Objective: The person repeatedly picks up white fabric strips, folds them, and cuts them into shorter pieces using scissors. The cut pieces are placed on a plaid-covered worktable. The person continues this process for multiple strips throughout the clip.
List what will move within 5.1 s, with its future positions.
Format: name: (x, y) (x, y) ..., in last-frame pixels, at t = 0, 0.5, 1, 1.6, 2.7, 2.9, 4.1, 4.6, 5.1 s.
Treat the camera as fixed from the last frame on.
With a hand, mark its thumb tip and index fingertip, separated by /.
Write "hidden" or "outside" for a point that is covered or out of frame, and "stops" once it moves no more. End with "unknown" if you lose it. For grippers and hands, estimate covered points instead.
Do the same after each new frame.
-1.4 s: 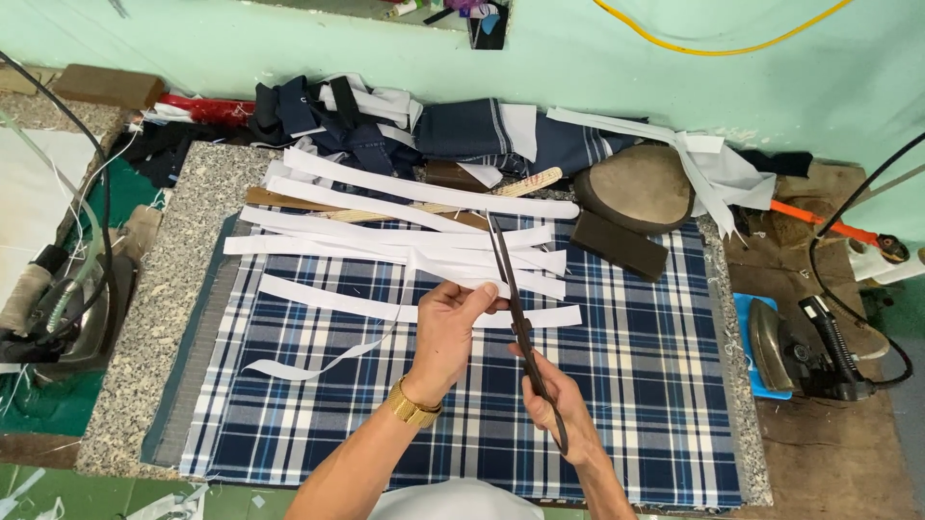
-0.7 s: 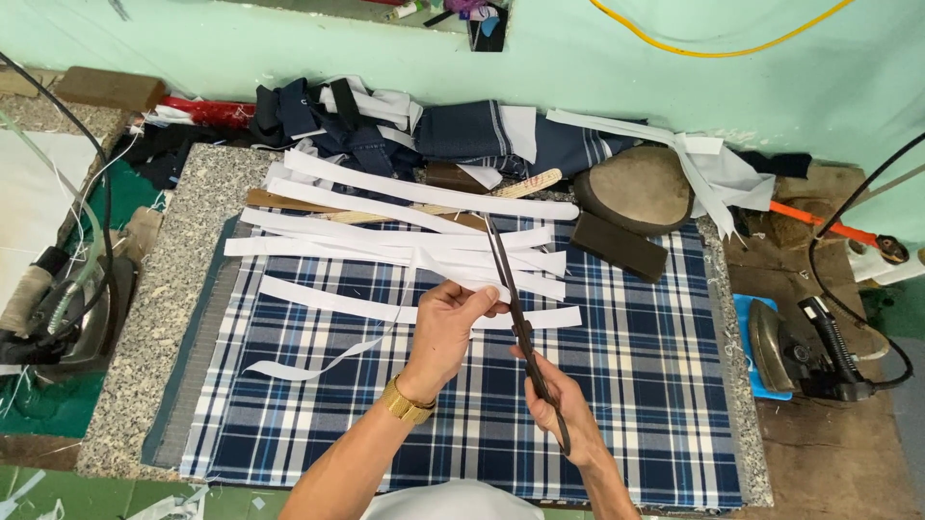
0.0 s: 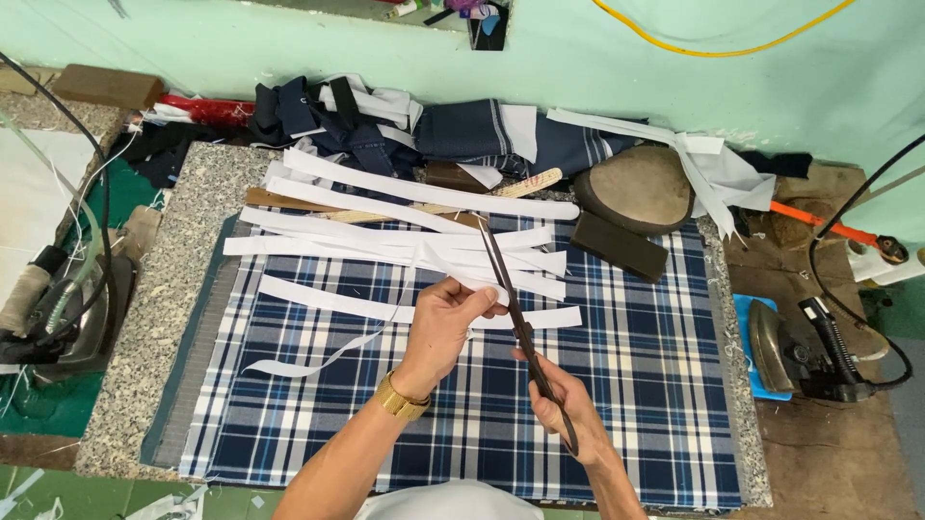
large dark tailor's scissors: (525, 334) (524, 336) (527, 340) (528, 341) (532, 345) (534, 347) (624, 342) stops
white fabric strip with rounded end: (399, 300) (400, 297) (402, 294) (402, 289) (400, 285) (402, 284) (451, 303) (407, 314) (376, 304)
small white fabric scrap: hidden hidden hidden hidden hidden hidden (469, 333) (469, 333) (512, 355)
left hand: (495, 291)/(492, 300) (494, 294)/(493, 300) (495, 297)/(496, 301) (494, 298)/(497, 302) (498, 302)/(500, 305) (500, 303)/(502, 306) (533, 374)/(556, 367) (452, 408)/(469, 405) (449, 356)/(468, 352)
right hand: (530, 395)/(512, 350) (533, 397)/(514, 354) (538, 400)/(516, 359) (541, 400)/(518, 363) (544, 405)/(525, 364) (545, 404)/(526, 366) (615, 381)/(635, 365) (505, 349)/(508, 332) (509, 350)/(513, 350)

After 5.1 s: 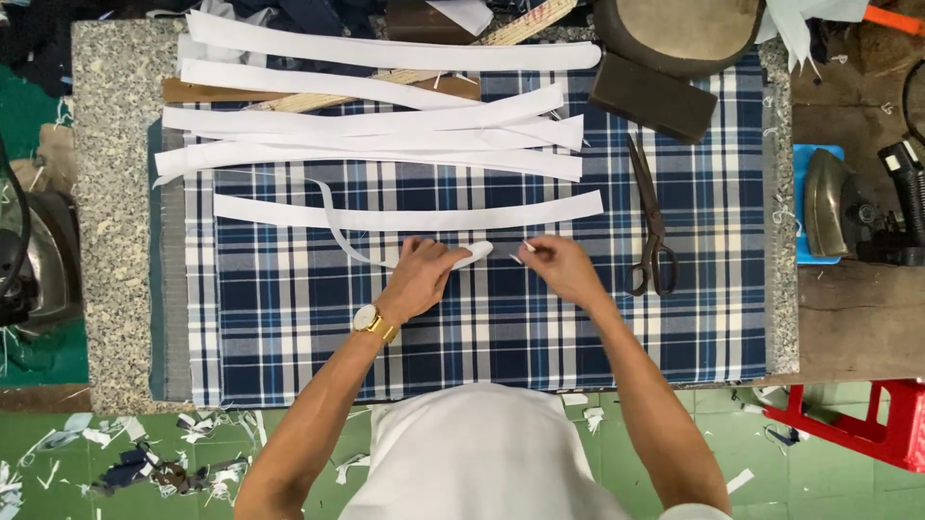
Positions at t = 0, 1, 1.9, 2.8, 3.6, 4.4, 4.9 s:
white fabric strip with rounded end: (337, 231) (329, 222) (309, 251) stops
white fabric strip: (410, 221) (410, 221) (398, 221) (393, 243) (382, 264) (373, 263) (374, 242)
small white fabric scrap: (519, 256) (603, 320) stops
left hand: (446, 263)/(468, 256) (475, 303)/(470, 259) (487, 310)/(478, 284) (501, 275)/(498, 255) (521, 288)/(519, 265) (519, 280)/(516, 266) (526, 281)/(522, 261)
right hand: (515, 250)/(520, 248) (486, 290)/(498, 251) (574, 202)/(571, 204) (544, 305)/(555, 277) (541, 305)/(552, 266) (543, 286)/(536, 273) (543, 279)/(534, 274)

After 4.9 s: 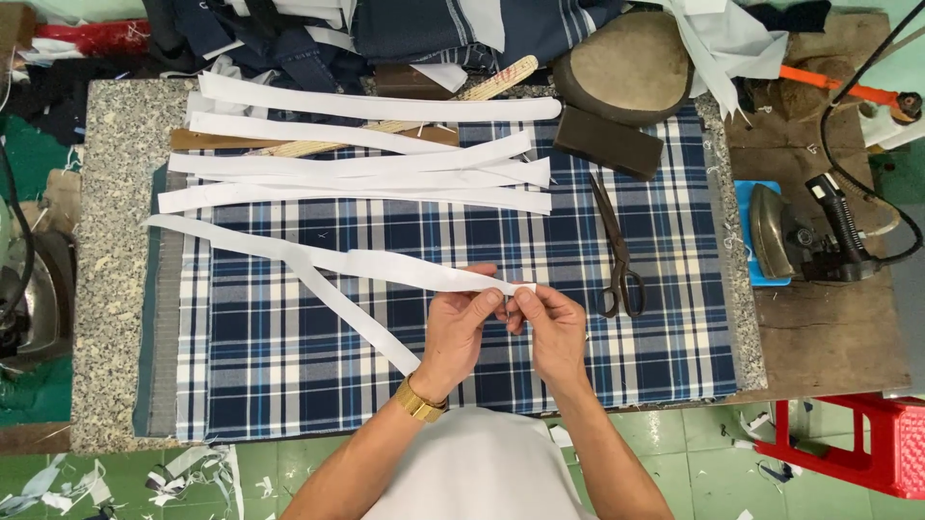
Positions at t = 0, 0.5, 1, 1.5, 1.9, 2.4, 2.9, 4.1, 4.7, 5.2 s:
large dark tailor's scissors: (617, 248) (617, 248) (617, 248) (617, 248) (617, 248) (616, 246) (617, 271) (514, 320) (517, 321) (539, 305)
white fabric strip: (364, 263) (361, 239) (374, 242) (348, 258) (360, 261) (352, 248) (339, 236) (328, 230) (332, 233) (357, 233)
left hand: (502, 287)/(499, 271) (501, 283)/(501, 286) (507, 279)/(506, 289) (475, 272)/(479, 266) (499, 278)/(503, 274) (473, 270)/(477, 271) (476, 262)/(479, 258) (459, 243)/(463, 243) (460, 245)/(465, 245) (485, 260)/(490, 261)
right hand: (519, 290)/(511, 287) (514, 291)/(506, 287) (509, 287)/(508, 299) (587, 346)/(590, 348) (551, 299)/(547, 280) (602, 289)/(615, 267) (608, 315)/(621, 282) (510, 378)/(508, 337) (512, 376)/(512, 337) (527, 351)/(530, 324)

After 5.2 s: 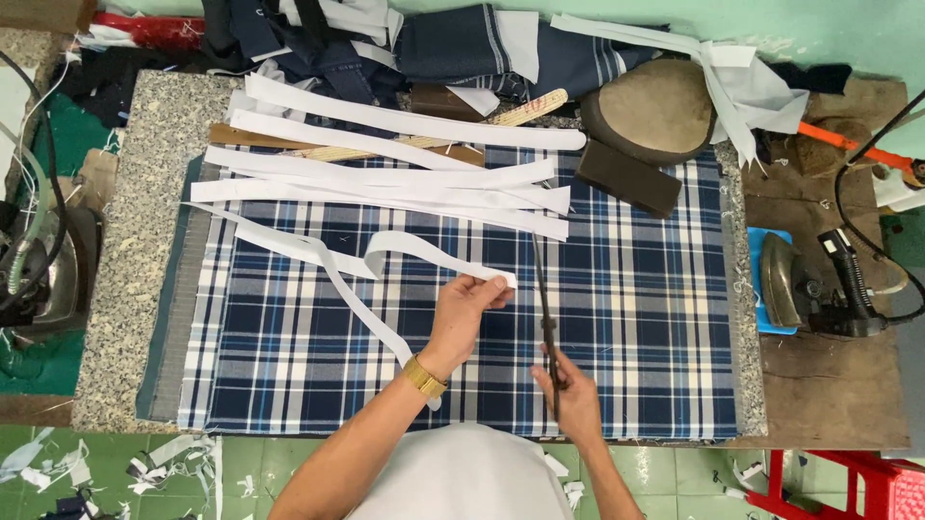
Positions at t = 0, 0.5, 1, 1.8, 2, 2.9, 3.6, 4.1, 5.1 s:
large dark tailor's scissors: (548, 329) (632, 267) stops
white fabric strip with rounded end: (330, 266) (334, 273) (348, 255) (348, 254) (385, 268) (490, 374) (488, 368) (475, 371) (459, 359)
white fabric strip: (380, 241) (412, 268) (412, 268) (406, 271) (432, 274) (489, 356) (473, 361) (463, 360) (455, 349)
left hand: (503, 280)/(507, 281) (367, 363)/(394, 325) (385, 297)/(398, 255) (403, 281)/(396, 278) (438, 283)/(418, 290) (503, 365)/(507, 349) (502, 358)/(497, 360) (491, 347)/(473, 359) (504, 337)/(488, 352)
right hand: (534, 374)/(538, 347) (636, 312)/(645, 283) (518, 206)/(524, 193) (567, 271)/(568, 274) (608, 346)/(613, 336) (549, 285)/(524, 305) (543, 285)/(520, 282) (552, 286)/(527, 276) (558, 273)/(557, 247)

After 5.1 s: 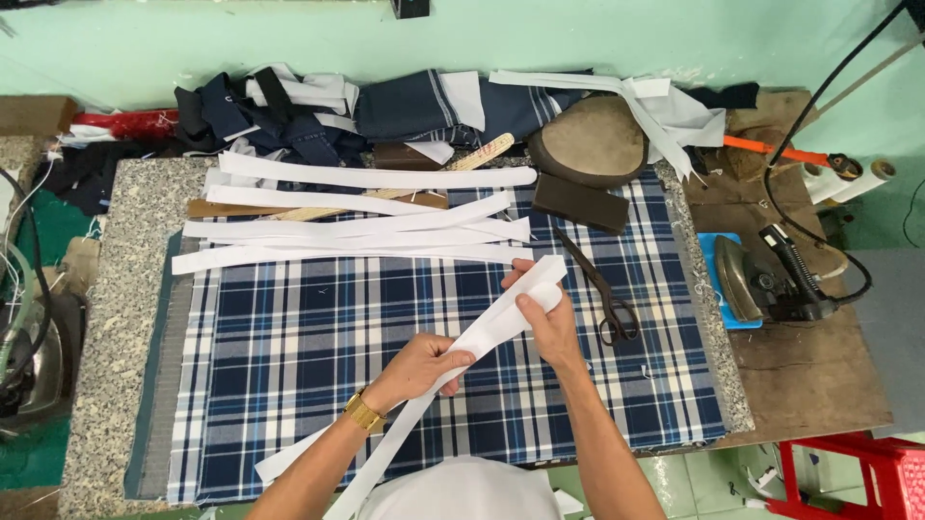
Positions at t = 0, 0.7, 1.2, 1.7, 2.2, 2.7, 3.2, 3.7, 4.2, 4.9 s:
white fabric strip with rounded end: (434, 381) (441, 378) (469, 314) (415, 271) (386, 171) stops
white fabric strip: (431, 374) (437, 376) (469, 314) (415, 271) (386, 171) stops
white fabric strip: (350, 227) (350, 227) (350, 227) (350, 227) (350, 227) (343, 226) (344, 252) (353, 298) stops
left hand: (478, 358)/(465, 375) (479, 366)/(466, 376) (415, 356)/(405, 358) (299, 277)/(315, 275) (295, 156)/(299, 144) (448, 285)/(448, 278) (432, 287)/(437, 286) (435, 317)/(442, 314) (440, 312)/(449, 322) (477, 340)/(475, 301)
right hand: (516, 290)/(514, 266) (531, 279)/(512, 270) (618, 219)/(605, 215) (558, 241)/(558, 242) (530, 161)/(537, 177) (488, 205)/(492, 220) (493, 302)/(488, 290) (498, 325)/(492, 305) (490, 333)/(493, 291) (492, 340)/(492, 295)

